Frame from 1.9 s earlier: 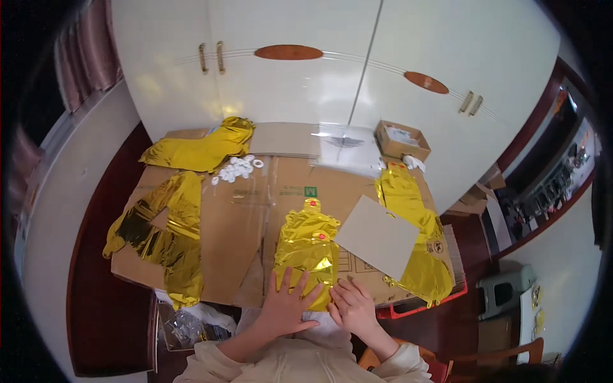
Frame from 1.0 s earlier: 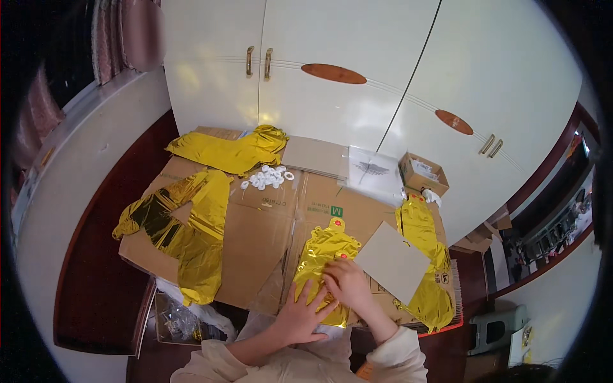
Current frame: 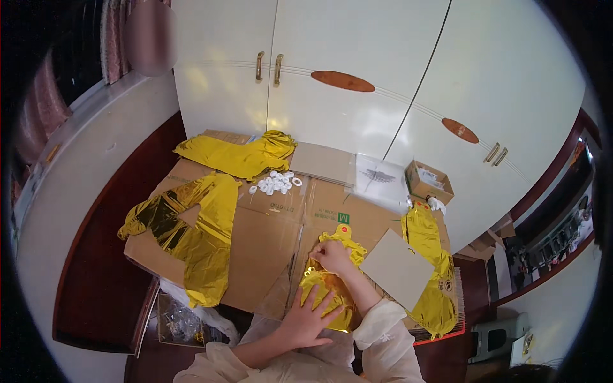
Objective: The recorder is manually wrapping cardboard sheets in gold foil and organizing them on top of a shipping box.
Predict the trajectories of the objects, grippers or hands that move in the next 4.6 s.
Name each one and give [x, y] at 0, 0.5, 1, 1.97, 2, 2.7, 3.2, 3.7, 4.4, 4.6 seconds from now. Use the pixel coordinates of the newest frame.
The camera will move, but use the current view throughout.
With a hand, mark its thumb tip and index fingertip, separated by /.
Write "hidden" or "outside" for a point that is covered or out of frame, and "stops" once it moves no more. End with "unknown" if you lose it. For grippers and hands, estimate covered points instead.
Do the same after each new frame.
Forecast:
folded gold foil balloon: [329, 280] [330, 280] [333, 276] [338, 274] [338, 274] [338, 274] [338, 274] [338, 274] [338, 259] [338, 258]
grey cardboard backing card: [397, 268] [397, 268] [397, 268] [398, 262] [398, 263] [404, 257] [330, 322] [323, 311] stops
left hand: [332, 341]/[343, 308] [332, 341]/[343, 308] [330, 341]/[343, 309] [329, 339]/[341, 307] [329, 339]/[340, 307] [331, 339]/[340, 306] [292, 315]/[291, 283] [294, 312]/[301, 291] unknown
right hand: [310, 256]/[313, 256] [308, 257]/[313, 256] [301, 279]/[313, 247] [363, 280]/[377, 248] [370, 292]/[383, 259] [405, 283]/[405, 266] [329, 366]/[320, 357] [319, 352]/[311, 339] [359, 262]/[373, 243] [355, 253]/[369, 240]

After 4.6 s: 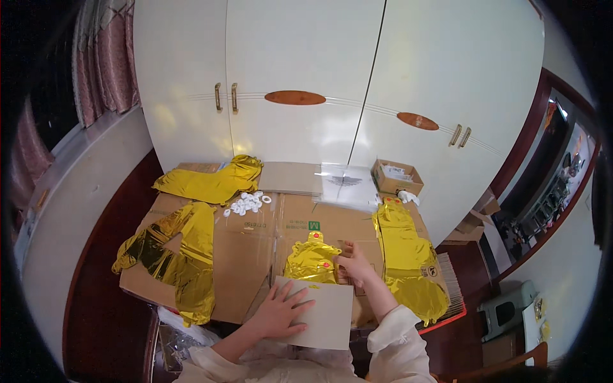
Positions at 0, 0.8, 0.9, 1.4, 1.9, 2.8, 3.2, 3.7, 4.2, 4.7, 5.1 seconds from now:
folded gold foil balloon: [312, 262] [302, 285] [302, 294] [307, 301] [317, 303] [312, 306] [309, 303] [310, 312] [315, 309] [312, 308] [310, 303]
left hand: [306, 327]/[312, 301] [307, 328]/[311, 303] [305, 328]/[309, 303] [299, 325]/[303, 303] [302, 295]/[307, 278] [309, 308]/[309, 284] [298, 306]/[292, 279] [315, 301]/[328, 284] [318, 303]/[330, 288] [318, 300]/[331, 287] [318, 296]/[330, 286]
right hand: [331, 256]/[344, 242] [326, 294]/[324, 288] [327, 302]/[326, 295] [327, 311]/[321, 303] [326, 312]/[321, 302] [317, 304]/[323, 283] [319, 308]/[330, 282] [316, 311]/[329, 285] [307, 348]/[312, 330] [303, 341]/[309, 317] [309, 320]/[310, 305]

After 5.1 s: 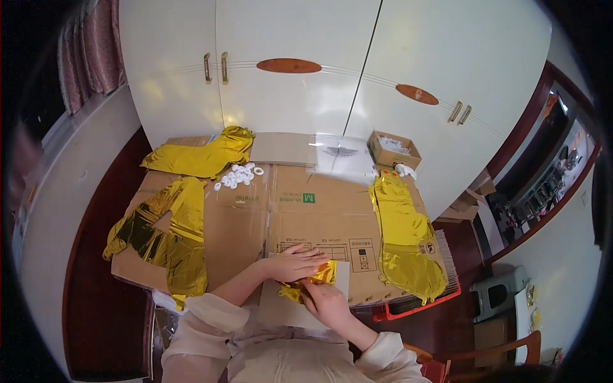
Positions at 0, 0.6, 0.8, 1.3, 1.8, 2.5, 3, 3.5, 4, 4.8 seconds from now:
folded gold foil balloon: [306, 281] [308, 278] [309, 277] [313, 275] [313, 272] [315, 271] [311, 280] [313, 282] [313, 280] [308, 270]
right hand: [305, 298]/[305, 283] [305, 299]/[299, 289] [301, 301]/[296, 290] [291, 302]/[287, 285] [286, 303]/[286, 280] [287, 306]/[291, 293] [288, 307]/[288, 286] [297, 328]/[299, 303] [301, 327]/[307, 304] [317, 295]/[326, 269]

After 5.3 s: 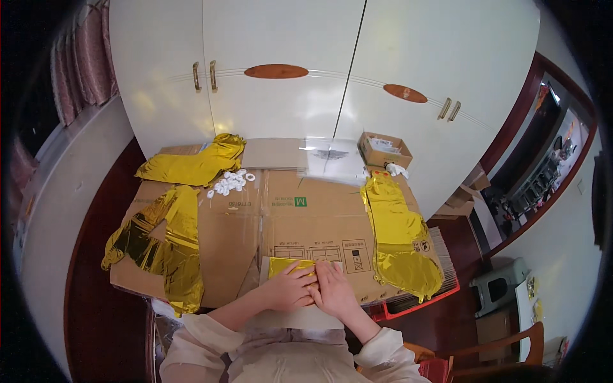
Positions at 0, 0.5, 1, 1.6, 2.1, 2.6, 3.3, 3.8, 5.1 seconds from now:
folded gold foil balloon: [299, 272] [305, 279] [300, 279] [306, 285] [305, 288] [303, 288] [296, 297] [280, 272] [296, 288]
grey cardboard backing card: [299, 294] [299, 294] [299, 294] [301, 298] [331, 329] [378, 258] [365, 256] [337, 263] [320, 284]
left hand: [313, 301]/[317, 285] [313, 295]/[306, 263] [288, 291]/[277, 261] [311, 288]/[325, 269] [314, 288]/[326, 271] [311, 291]/[321, 270] [297, 322]/[307, 302] [263, 273]/[272, 264] [282, 289]/[290, 280]
right hand: [310, 287]/[320, 261] [309, 289]/[323, 263] [307, 291]/[325, 262] [318, 322]/[325, 289] [371, 339]/[364, 335] [398, 298]/[394, 285] [386, 297]/[380, 282] [361, 283]/[361, 272] [324, 328]/[321, 317]

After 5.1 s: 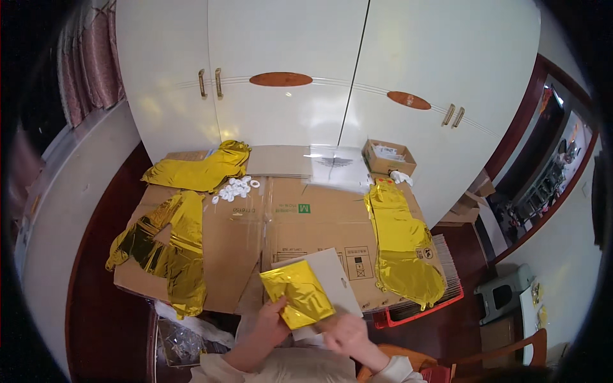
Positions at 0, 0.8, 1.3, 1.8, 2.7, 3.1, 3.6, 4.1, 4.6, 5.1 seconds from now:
folded gold foil balloon: [298, 294] [306, 293] [301, 292] [303, 292] [308, 294] [308, 293] [312, 295] stops
left hand: [283, 294]/[292, 286] [292, 297]/[297, 288] [293, 324]/[295, 326] [291, 327]/[286, 329] unknown
right hand: [324, 333]/[322, 323] [311, 296]/[313, 269] [304, 301]/[314, 267] [301, 302]/[314, 268] [326, 320]/[318, 273] unknown

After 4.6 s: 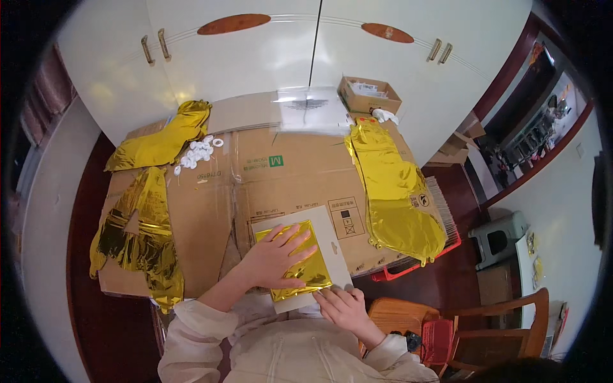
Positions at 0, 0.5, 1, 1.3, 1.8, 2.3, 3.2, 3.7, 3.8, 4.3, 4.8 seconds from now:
folded gold foil balloon: [299, 263] [299, 263] [299, 262] [299, 262] [300, 263] [299, 263] [303, 256] [292, 255] [293, 256] [322, 243] [307, 237]
right hand: [324, 304]/[317, 292] [323, 303]/[315, 292] [322, 304]/[314, 290] [316, 304]/[311, 290] [313, 309]/[308, 298] [325, 303]/[317, 292] [279, 307]/[275, 281] [298, 282]/[294, 263] [321, 266]/[318, 252] [371, 253]/[374, 240] [346, 301]/[352, 276]

